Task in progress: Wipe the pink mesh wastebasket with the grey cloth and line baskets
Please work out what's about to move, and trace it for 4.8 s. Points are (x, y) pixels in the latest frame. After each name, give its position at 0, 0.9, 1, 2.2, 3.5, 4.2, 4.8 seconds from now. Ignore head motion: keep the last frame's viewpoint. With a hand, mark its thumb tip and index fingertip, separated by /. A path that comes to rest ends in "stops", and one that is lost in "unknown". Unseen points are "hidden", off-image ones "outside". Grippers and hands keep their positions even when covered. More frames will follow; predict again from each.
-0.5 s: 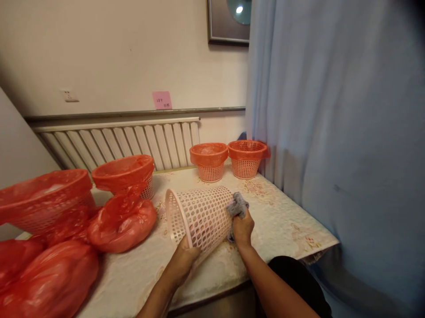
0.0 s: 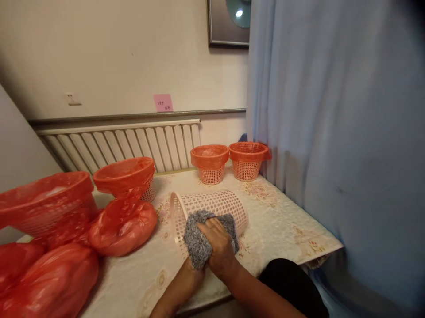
pink mesh wastebasket: (199, 224) (196, 228) (193, 223) (200, 225) (204, 224) (202, 223) (206, 230)
grey cloth: (205, 235) (237, 227) (227, 229) (237, 203) (205, 233) (219, 226) (198, 257)
right hand: (205, 240)/(195, 225) (240, 216)/(238, 215) (231, 224)/(230, 217) (239, 208)/(237, 199) (208, 234)/(197, 220) (218, 238)/(213, 221) (201, 263)/(188, 248)

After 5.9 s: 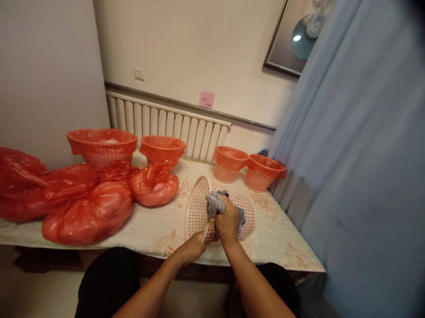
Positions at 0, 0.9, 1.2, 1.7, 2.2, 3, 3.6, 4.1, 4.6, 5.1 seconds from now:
grey cloth: (220, 207) (215, 229) (215, 217) (241, 209) (224, 227) (219, 201) (249, 209) (219, 223) (217, 200) (230, 204)
left hand: (207, 249)/(223, 237) (212, 226)/(217, 224) (210, 228)/(212, 220) (209, 233)/(216, 223) (212, 232)/(218, 224) (215, 223)/(216, 212) (211, 226)/(215, 216) (212, 230)/(219, 223) (210, 235)/(215, 228) (211, 225)/(214, 215)
right hand: (221, 210)/(214, 196) (213, 248)/(209, 227) (207, 233)/(208, 213) (244, 209)/(244, 198) (219, 233)/(223, 220) (215, 205)/(211, 195) (252, 214)/(252, 202) (214, 229)/(218, 216) (216, 201)/(210, 191) (232, 207)/(225, 195)

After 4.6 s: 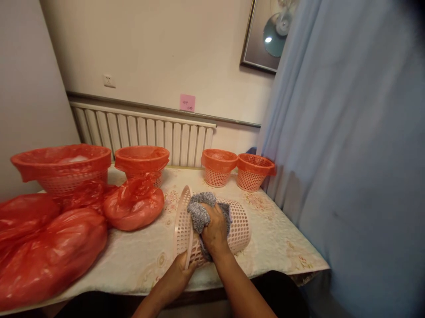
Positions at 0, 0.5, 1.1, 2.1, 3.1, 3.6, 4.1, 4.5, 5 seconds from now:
grey cloth: (206, 216) (222, 217) (229, 237) (213, 220) (246, 234) (213, 229) (244, 219) (229, 238) (212, 218)
left hand: (202, 259)/(208, 247) (201, 247)/(205, 232) (203, 248)/(209, 236) (206, 245)/(206, 229) (202, 250)/(207, 239) (203, 254)/(210, 249) (201, 261)/(208, 252) (202, 258)/(210, 249) (202, 261)/(209, 255)
right hand: (205, 216)/(196, 205) (224, 219)/(215, 207) (223, 246)/(223, 231) (206, 222)/(199, 208) (246, 239)/(248, 225) (207, 233)/(204, 217) (245, 218)/(242, 206) (222, 248)/(224, 233) (209, 219)/(200, 205)

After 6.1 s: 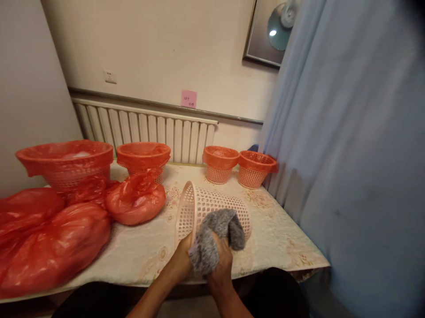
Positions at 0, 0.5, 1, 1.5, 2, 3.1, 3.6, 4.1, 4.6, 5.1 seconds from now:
grey cloth: (214, 235) (209, 220) (216, 216) (243, 229) (214, 222) (235, 235) (213, 219) (216, 214) (244, 224) (210, 225)
left hand: (206, 240)/(210, 233) (203, 255)/(209, 249) (207, 241)/(209, 227) (205, 240)/(210, 229) (204, 253)/(209, 244) (205, 241)/(211, 230) (204, 247)/(209, 237) (203, 234)/(206, 225) (202, 234)/(205, 225) (201, 247)/(207, 237)
right hand: (209, 246)/(210, 230) (205, 221)/(200, 205) (216, 215)/(209, 202) (239, 232)/(241, 220) (209, 224)/(204, 208) (232, 239)/(234, 224) (208, 220)/(201, 205) (215, 214)/(206, 202) (244, 225)/(243, 216) (203, 226)/(199, 211)

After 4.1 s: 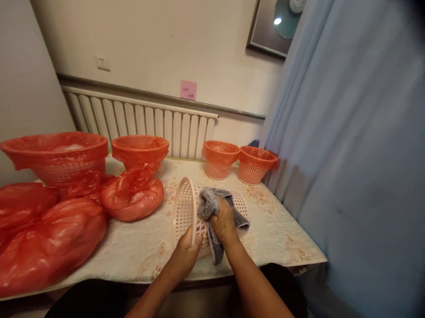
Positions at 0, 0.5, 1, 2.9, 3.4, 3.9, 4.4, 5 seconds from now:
pink mesh wastebasket: (209, 216) (208, 215) (209, 215) (212, 205) (211, 207) (208, 207) (211, 204) (210, 212)
grey cloth: (217, 211) (245, 221) (210, 223) (214, 211) (221, 206) (238, 201) (206, 219) (226, 208)
left hand: (204, 232)/(207, 222) (202, 232)/(206, 222) (201, 245)/(207, 235) (206, 226)/(206, 223) (203, 225)/(204, 218) (202, 228)/(205, 219) (204, 222)/(208, 217) (207, 243)/(211, 234)
right hand: (216, 211)/(206, 199) (244, 222)/(243, 213) (204, 225)/(199, 209) (207, 213)/(203, 198) (217, 207)/(212, 194) (239, 196)/(238, 197) (200, 224)/(198, 208) (223, 205)/(219, 200)

